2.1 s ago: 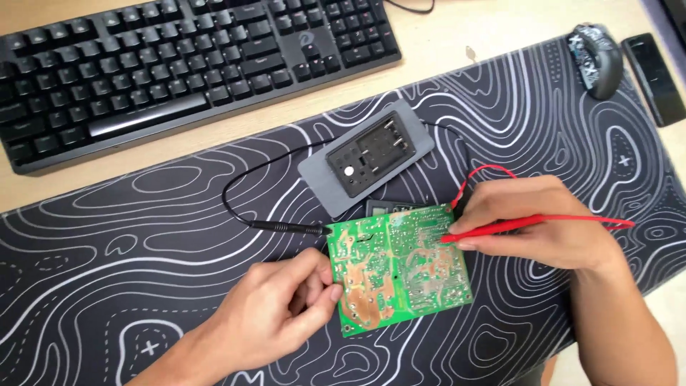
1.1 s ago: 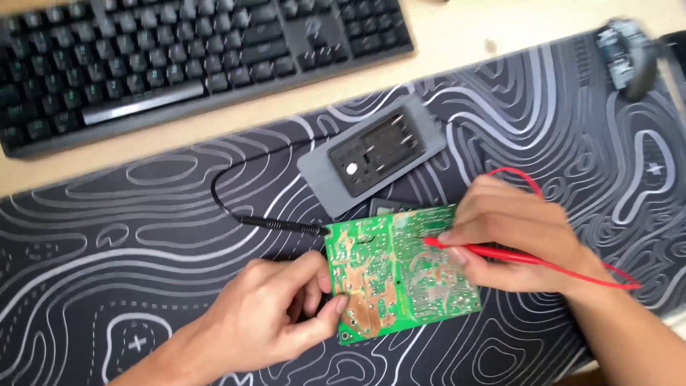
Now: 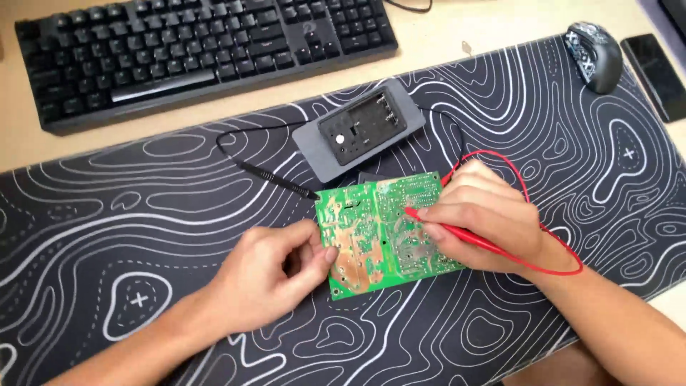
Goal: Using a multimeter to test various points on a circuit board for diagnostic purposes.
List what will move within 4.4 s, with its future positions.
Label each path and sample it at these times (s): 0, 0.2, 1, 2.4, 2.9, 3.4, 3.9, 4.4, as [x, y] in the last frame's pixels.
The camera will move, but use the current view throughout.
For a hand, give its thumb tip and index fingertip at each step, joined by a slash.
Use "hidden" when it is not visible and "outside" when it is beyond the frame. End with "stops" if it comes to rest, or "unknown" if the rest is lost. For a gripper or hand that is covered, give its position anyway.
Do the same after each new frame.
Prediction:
red multimeter probe: [454, 231] [449, 244] [462, 219] [470, 203] [473, 202] [478, 196] [516, 186] [511, 213]
left hand: [333, 254]/[314, 270] [336, 258]/[315, 270] [335, 273]/[316, 268] [340, 303]/[304, 275] [339, 304]/[307, 274] [337, 303]/[308, 271] [449, 192]/[433, 224] [462, 216]/[440, 232]
right hand: [426, 224]/[421, 219] [424, 240]/[418, 236] [444, 222]/[433, 213] [446, 203]/[441, 197] [446, 201]/[445, 195] [454, 201]/[450, 190] [511, 196]/[486, 186] [501, 224]/[479, 213]

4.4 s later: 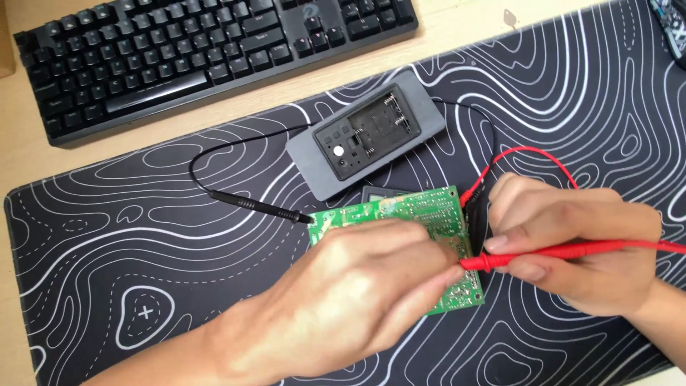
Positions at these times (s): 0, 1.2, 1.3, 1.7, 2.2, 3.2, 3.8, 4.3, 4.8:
red multimeter probe: [536, 254] [506, 244] [506, 243] [504, 241] [510, 242] [528, 256] [496, 245] stops
left hand: [457, 277]/[432, 288] [424, 242]/[411, 260] [430, 242]/[410, 262] [431, 243]/[397, 264] [429, 248]/[401, 266] [431, 259]/[409, 261] [286, 336]/[304, 352] [323, 253]/[317, 295] [326, 250]/[312, 278]
right hand: [520, 269]/[494, 248] [505, 257]/[493, 231] [506, 258]/[498, 231] [494, 259]/[490, 233] [498, 258]/[493, 235] [492, 265]/[482, 244] [449, 245]/[449, 238] stops

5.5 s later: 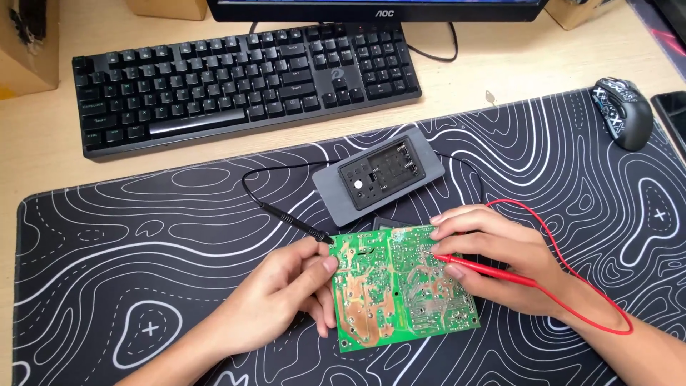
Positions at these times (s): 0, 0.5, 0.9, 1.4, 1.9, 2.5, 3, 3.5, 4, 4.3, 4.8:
left hand: [335, 260]/[330, 281] [337, 260]/[339, 292] [336, 259]/[351, 285] [336, 262]/[352, 291] [336, 262]/[351, 287] [336, 262]/[348, 288] [335, 265]/[328, 282] [337, 263]/[328, 284] [337, 264]/[332, 285] [335, 265]/[334, 287] [335, 262]/[344, 291]

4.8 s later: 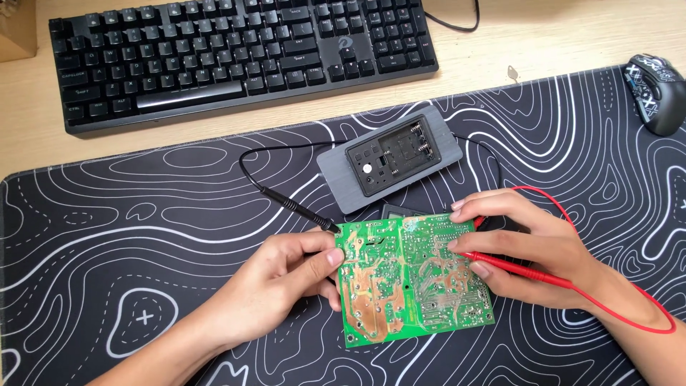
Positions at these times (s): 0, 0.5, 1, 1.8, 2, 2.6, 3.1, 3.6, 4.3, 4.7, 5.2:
red multimeter probe: [518, 269] [518, 269] [521, 270] [525, 267] [526, 268] [521, 261] [526, 257] [526, 256] [529, 255] [534, 256] [537, 255]
left hand: [342, 253]/[351, 285] [341, 255]/[354, 284] [341, 255]/[350, 283] [341, 256]/[346, 282] [340, 258]/[343, 282] [340, 253]/[336, 273] [340, 254]/[338, 275] [341, 254]/[352, 283] [341, 255]/[339, 278] stops
right hand: [476, 259]/[455, 252] [478, 261]/[455, 252] [479, 260]/[457, 251] [484, 261]/[457, 248] [485, 260]/[459, 247] [480, 254]/[459, 241] [487, 248]/[466, 240] [486, 248]/[464, 238] [489, 248]/[468, 238] [493, 247]/[471, 238] [494, 245]/[474, 239]

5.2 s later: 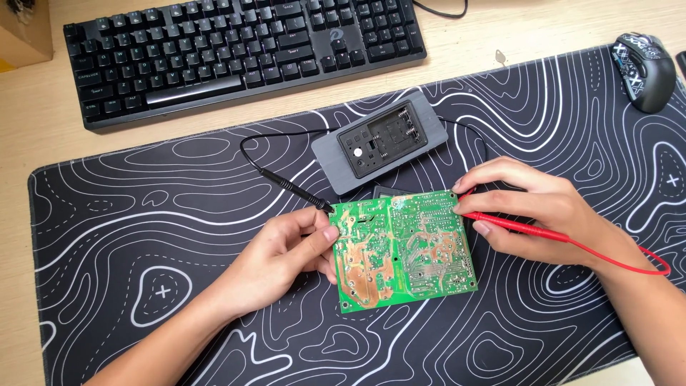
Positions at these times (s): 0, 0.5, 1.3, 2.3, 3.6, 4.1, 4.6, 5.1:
red multimeter probe: [516, 226] [521, 223] [517, 220] [520, 223] [487, 233] [488, 230] [494, 228] [495, 227]
left hand: [335, 230]/[333, 252] [335, 230]/[331, 253] [336, 231]/[349, 255] [336, 232]/[339, 255] stops
right hand: [477, 219]/[459, 214] [480, 218]/[460, 209] [477, 217]/[460, 206] [479, 221]/[459, 212] [448, 228]/[430, 215] [452, 224]/[434, 214] [455, 226]/[438, 213] [457, 226]/[440, 213]

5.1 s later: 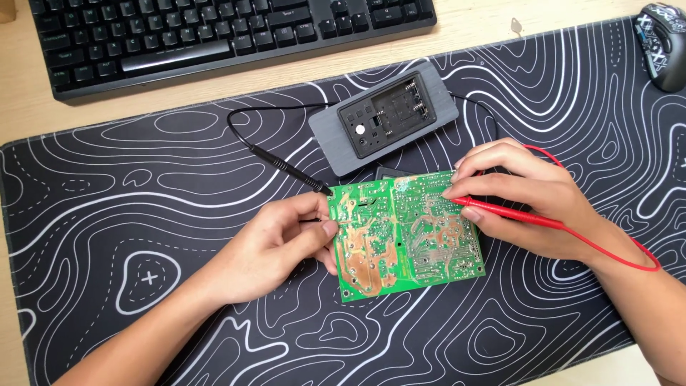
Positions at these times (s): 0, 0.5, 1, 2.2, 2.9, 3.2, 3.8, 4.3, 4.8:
red multimeter probe: [507, 212] [509, 211] [511, 212] [525, 211] [527, 213] [527, 212] [522, 209] [500, 223] [496, 212]
left hand: [336, 224]/[336, 243] [338, 227]/[338, 244] [338, 227]/[338, 244] [342, 239]/[346, 241] [341, 238]/[347, 239] [342, 237]/[343, 242] [342, 237]/[345, 243] [342, 237]/[345, 244] [347, 244]/[341, 247]
right hand: [466, 211]/[447, 197] [468, 207]/[450, 198] [470, 206]/[451, 196] [480, 205]/[462, 197] [484, 212]/[464, 205] [486, 213]/[464, 206] [541, 222]/[468, 201] [471, 239]/[462, 222] [469, 225]/[458, 211]

